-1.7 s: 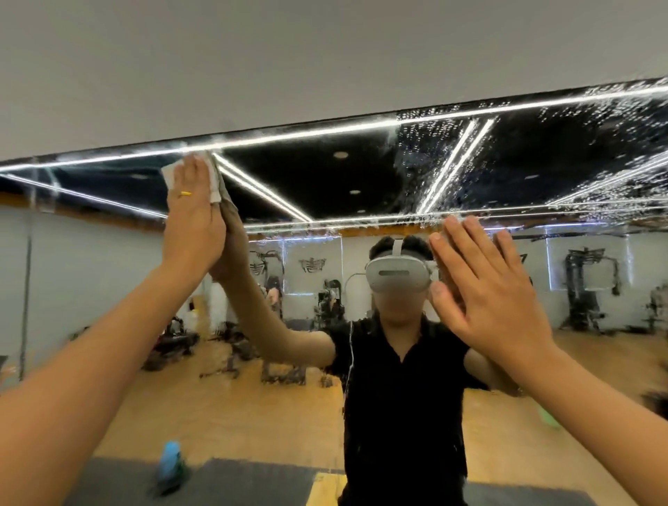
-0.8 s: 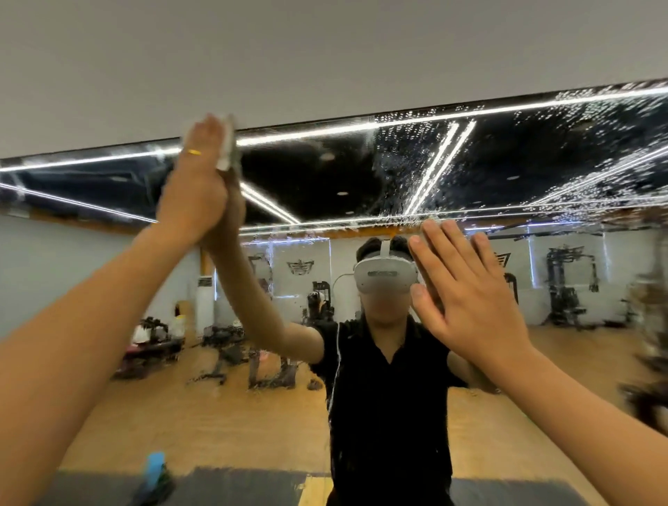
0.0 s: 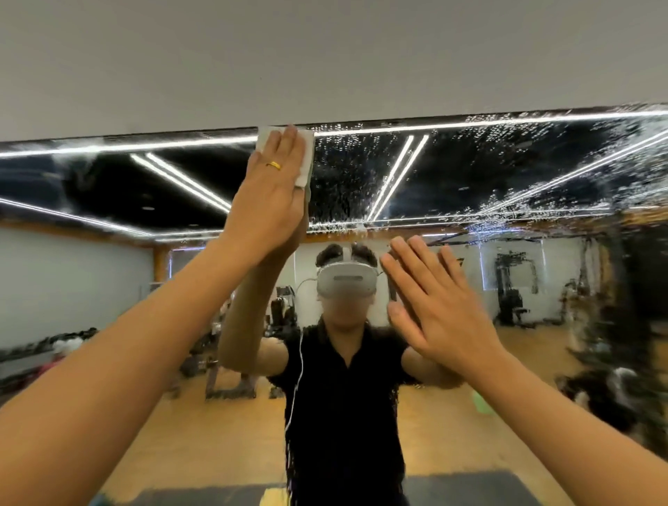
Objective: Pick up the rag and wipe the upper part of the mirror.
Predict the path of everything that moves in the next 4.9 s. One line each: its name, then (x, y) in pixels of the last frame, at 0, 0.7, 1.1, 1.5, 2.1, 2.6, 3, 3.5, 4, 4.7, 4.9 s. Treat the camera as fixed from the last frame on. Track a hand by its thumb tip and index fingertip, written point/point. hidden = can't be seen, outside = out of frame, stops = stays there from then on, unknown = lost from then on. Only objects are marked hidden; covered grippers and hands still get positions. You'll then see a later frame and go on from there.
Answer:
folded white rag: (287, 155) (294, 177) (307, 152) (303, 190) (311, 193) (326, 142) (315, 209) (337, 138) (341, 146) (352, 150) (356, 144)
left hand: (295, 177)/(295, 127) (297, 200)/(305, 154) (315, 172)/(319, 129) (329, 216)/(317, 169) (326, 217)/(326, 179) (340, 158)/(340, 118) (330, 232)/(332, 193) (351, 158)/(352, 115) (356, 160)/(358, 117) (364, 168)/(369, 124) (369, 169)/(372, 123)

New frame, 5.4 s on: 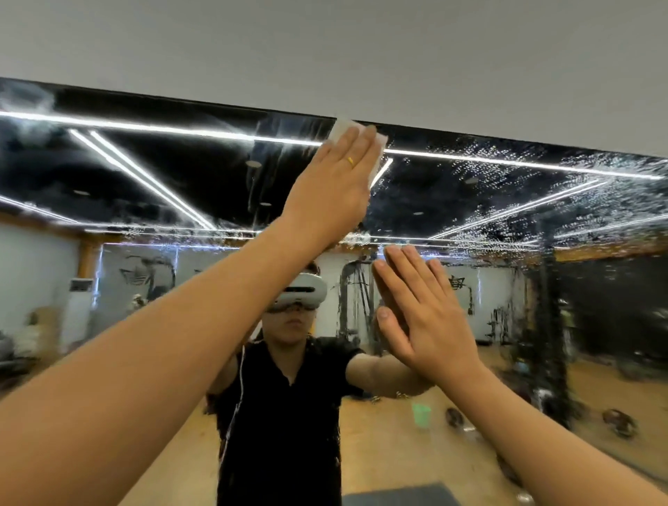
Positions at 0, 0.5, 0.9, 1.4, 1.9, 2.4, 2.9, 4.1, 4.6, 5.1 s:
folded white rag: (355, 149) (348, 193) (378, 145) (360, 203) (374, 168) (375, 145) (185, 127) (181, 143) (322, 195) (179, 121)
left hand: (364, 177)/(373, 134) (355, 228)/(363, 187) (387, 169)/(399, 122) (366, 237)/(374, 195) (381, 195)/(391, 150) (370, 166)/(387, 117) (200, 147)/(197, 99) (188, 175)/(189, 117) (319, 220)/(333, 177) (190, 145)/(186, 96)

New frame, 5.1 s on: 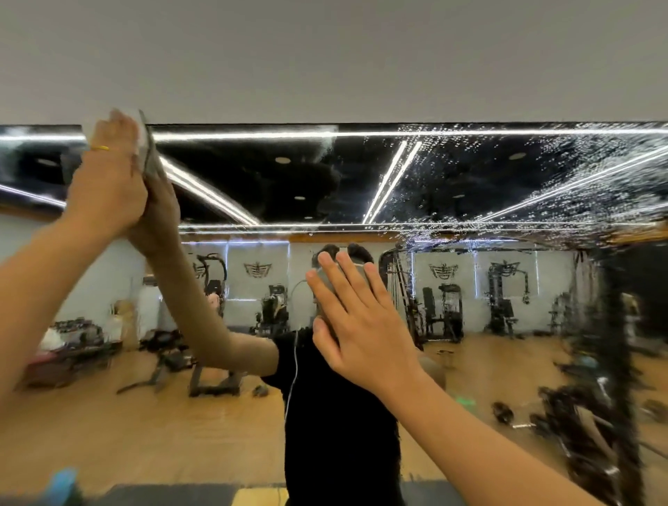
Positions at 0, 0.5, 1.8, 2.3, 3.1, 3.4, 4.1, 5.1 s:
folded white rag: (117, 142) (363, 146) (334, 151) (335, 209) (357, 189) (373, 135) (391, 138) (401, 157)
left hand: (130, 162)/(123, 117) (351, 187)/(369, 112) (339, 172)/(342, 122) (342, 240)/(344, 193) (362, 214)/(368, 173) (377, 153)/(398, 105) (390, 164)/(415, 110) (405, 190)/(423, 140)
right hand: (319, 316)/(317, 267) (390, 323)/(385, 269) (421, 316)/(416, 266) stops

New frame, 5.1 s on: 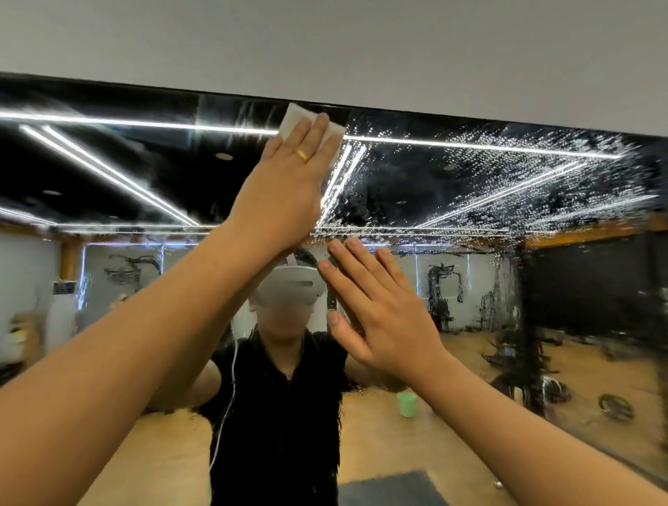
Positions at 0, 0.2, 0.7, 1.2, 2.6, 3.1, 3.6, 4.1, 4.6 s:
folded white rag: (310, 139) (295, 184) (331, 122) (325, 158) (342, 187) (331, 120) (226, 124) (327, 179) (180, 115)
left hand: (315, 175)/(333, 123) (295, 225)/(313, 176) (332, 153)/(353, 101) (332, 190)/(342, 139) (353, 214)/(358, 165) (335, 141)/(347, 93) (242, 137)/(247, 82) (325, 209)/(341, 153) (201, 133)/(201, 78)
right hand: (333, 306)/(329, 255) (332, 308)/(329, 256) (332, 307)/(329, 257) (433, 295)/(440, 243) stops

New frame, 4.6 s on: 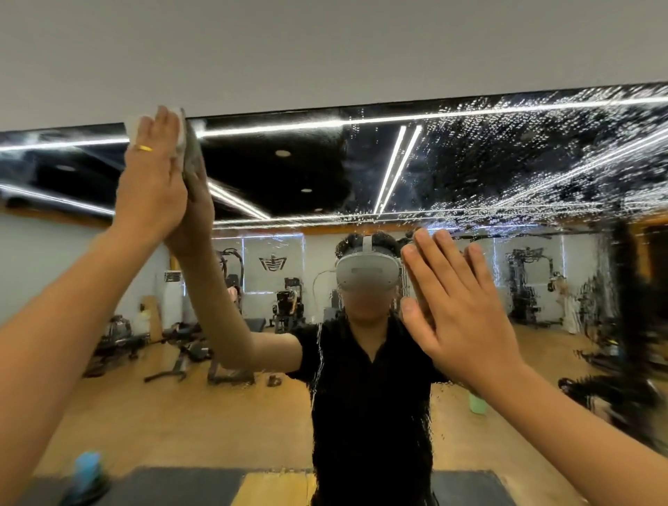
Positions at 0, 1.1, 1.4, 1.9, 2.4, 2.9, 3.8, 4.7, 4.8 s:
folded white rag: (156, 141) (331, 126) (328, 162) (331, 197) (349, 119) (357, 150) (374, 135) (385, 127) (388, 124)
left hand: (175, 153)/(171, 105) (336, 157)/(348, 95) (334, 190)/(343, 132) (335, 235)/(346, 186) (348, 150)/(368, 82) (357, 179)/(373, 118) (381, 156)/(393, 100) (402, 143)/(407, 93) (407, 140)/(412, 89)
right hand: (410, 294)/(417, 242) (408, 295)/(413, 242) (410, 293)/(416, 241) (409, 297)/(416, 243) (408, 296)/(414, 242) (410, 293)/(415, 241) (493, 321)/(473, 272) (493, 324)/(477, 276) (494, 324)/(480, 276)

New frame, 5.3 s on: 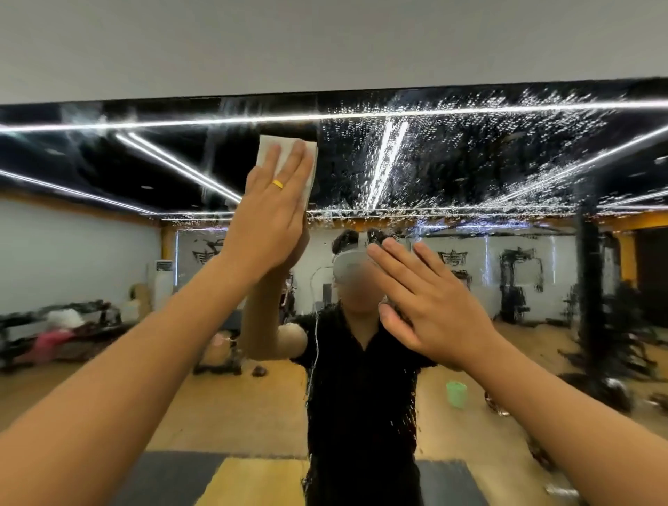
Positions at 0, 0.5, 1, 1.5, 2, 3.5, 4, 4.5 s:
folded white rag: (286, 170) (310, 127) (240, 120) (113, 132) (319, 168) (313, 115) (324, 136) (332, 146)
left hand: (299, 192)/(305, 148) (320, 149)/(329, 100) (243, 145)/(254, 89) (133, 152)/(126, 98) (314, 202)/(335, 157) (311, 148)/(332, 87) (329, 168)/(346, 118) (349, 171)/(355, 132)

